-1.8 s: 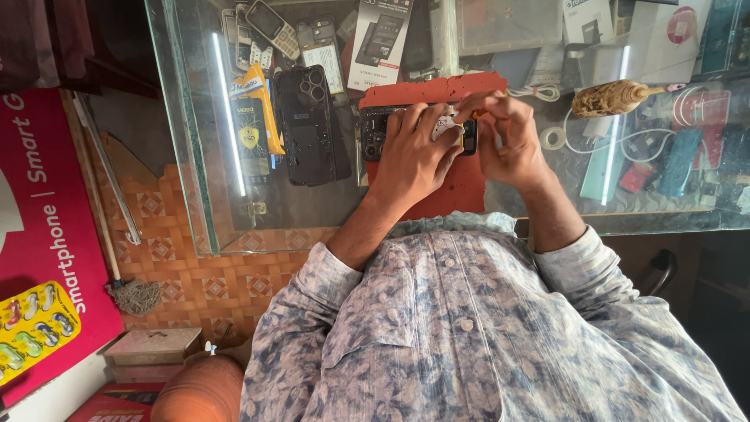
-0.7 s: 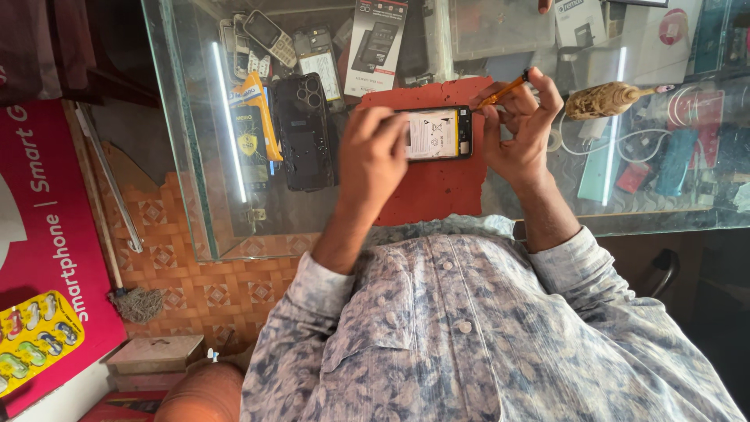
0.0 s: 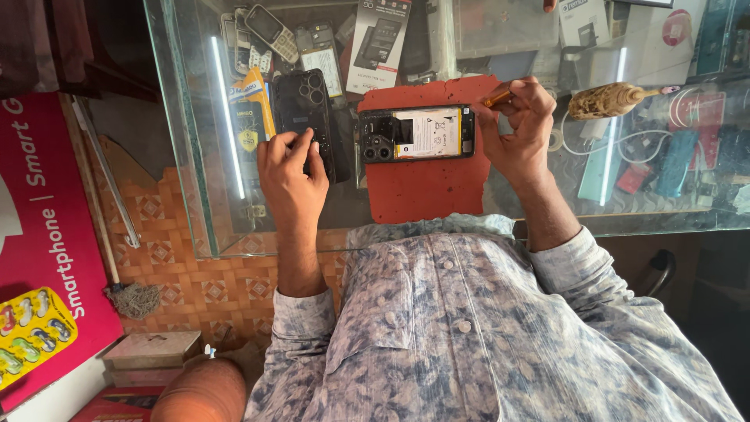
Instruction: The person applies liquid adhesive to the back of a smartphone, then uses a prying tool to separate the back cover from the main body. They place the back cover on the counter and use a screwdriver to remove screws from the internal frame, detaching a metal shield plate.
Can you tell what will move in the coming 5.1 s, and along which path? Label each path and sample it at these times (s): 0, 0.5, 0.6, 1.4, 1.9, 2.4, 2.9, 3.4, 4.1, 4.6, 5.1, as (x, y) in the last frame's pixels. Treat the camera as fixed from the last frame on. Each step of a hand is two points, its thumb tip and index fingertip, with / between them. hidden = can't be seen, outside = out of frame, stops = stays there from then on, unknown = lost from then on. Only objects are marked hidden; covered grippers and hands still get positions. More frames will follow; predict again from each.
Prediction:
orange precision screwdriver: (498, 98) (492, 100) (490, 100) (498, 91) (506, 94) (503, 85) (481, 96) (483, 96) (482, 85) (488, 84) (477, 95)
left hand: (314, 146)/(309, 132) (396, 149)/(380, 135) (420, 156)/(400, 136) (467, 162)/(464, 119) (467, 139)/(459, 111) (441, 122)/(438, 117) (313, 137)/(310, 130) (311, 142)/(306, 134) (411, 159)/(389, 112) (456, 163)/(456, 119) (455, 163)/(457, 116)
right hand: (479, 106)/(514, 82) (484, 108)/(506, 87) (484, 111)/(506, 89) (485, 106)/(517, 72) (493, 104)/(532, 76) (491, 97)/(537, 64) (480, 105)/(501, 83) (480, 104)/(503, 81) (471, 96)/(495, 69) (470, 97)/(504, 62) (475, 104)/(500, 73)

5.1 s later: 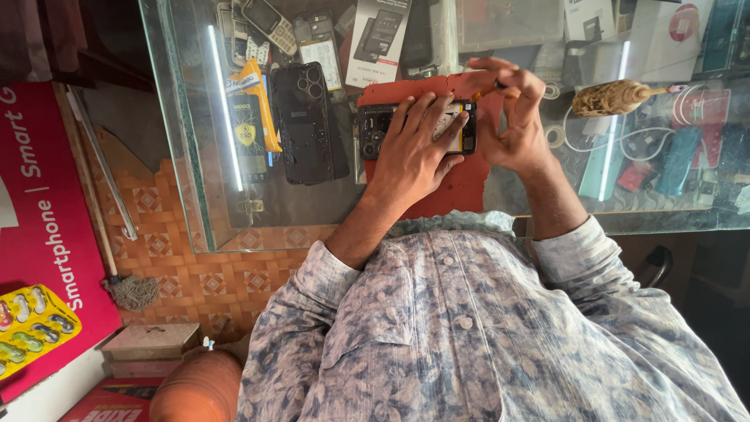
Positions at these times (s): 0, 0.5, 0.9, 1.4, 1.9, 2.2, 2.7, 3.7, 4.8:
orange precision screwdriver: (484, 93) (524, 87) (564, 111) (536, 114) (547, 129) stops
opened black smartphone: (417, 130) (417, 130) (417, 130) (417, 130) (417, 130) (422, 131) (424, 134) (432, 124) (432, 126)
left hand: (460, 161)/(462, 114) (462, 132)/(456, 118) (460, 112)/(459, 103) (429, 100)/(422, 92) (317, 138)/(316, 125) (309, 136)/(307, 122) (350, 132)/(289, 115) (358, 126)/(356, 110) (339, 133)/(329, 129)
right hand: (481, 102)/(508, 71) (507, 99)/(550, 71) (549, 125)/(595, 85) (542, 139)/(548, 115) (477, 142)/(490, 99) (434, 160)/(439, 88) (437, 155)/(453, 109) (443, 150)/(464, 106) (442, 150)/(463, 106)

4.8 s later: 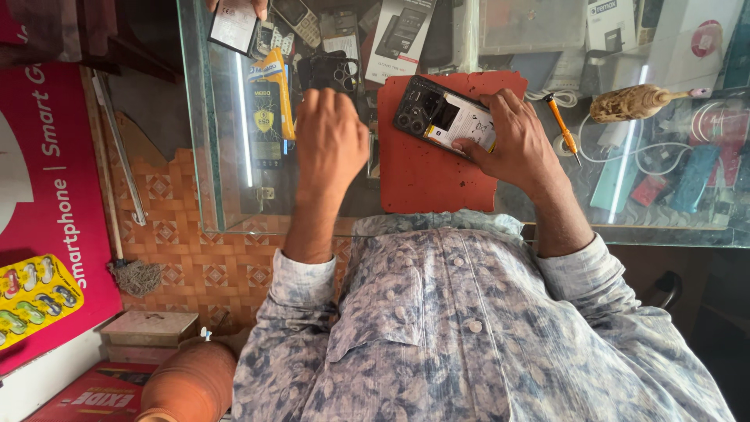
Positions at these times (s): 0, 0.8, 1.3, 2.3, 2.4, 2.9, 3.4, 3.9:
opened black smartphone: (450, 120) (442, 127) (444, 124) (444, 125) (443, 125) (444, 126) (444, 123) (446, 150)
white phone battery: (234, 23) (234, 23) outside (373, 51) (377, 58) (396, 67) (426, 8) (430, 0)
left hand: (356, 121)/(346, 116) (336, 104)/(324, 86) outside (372, 46)/(367, 23) (379, 56)/(374, 30) (400, 72)/(390, 30) outside (437, 153)/(429, 124)
right hand: (458, 144)/(482, 101) (443, 168)/(473, 104) (445, 166)/(475, 103) (446, 165)/(475, 102) (446, 165)/(475, 101) (445, 167)/(475, 101) (446, 162)/(475, 99) (465, 179)/(466, 114)

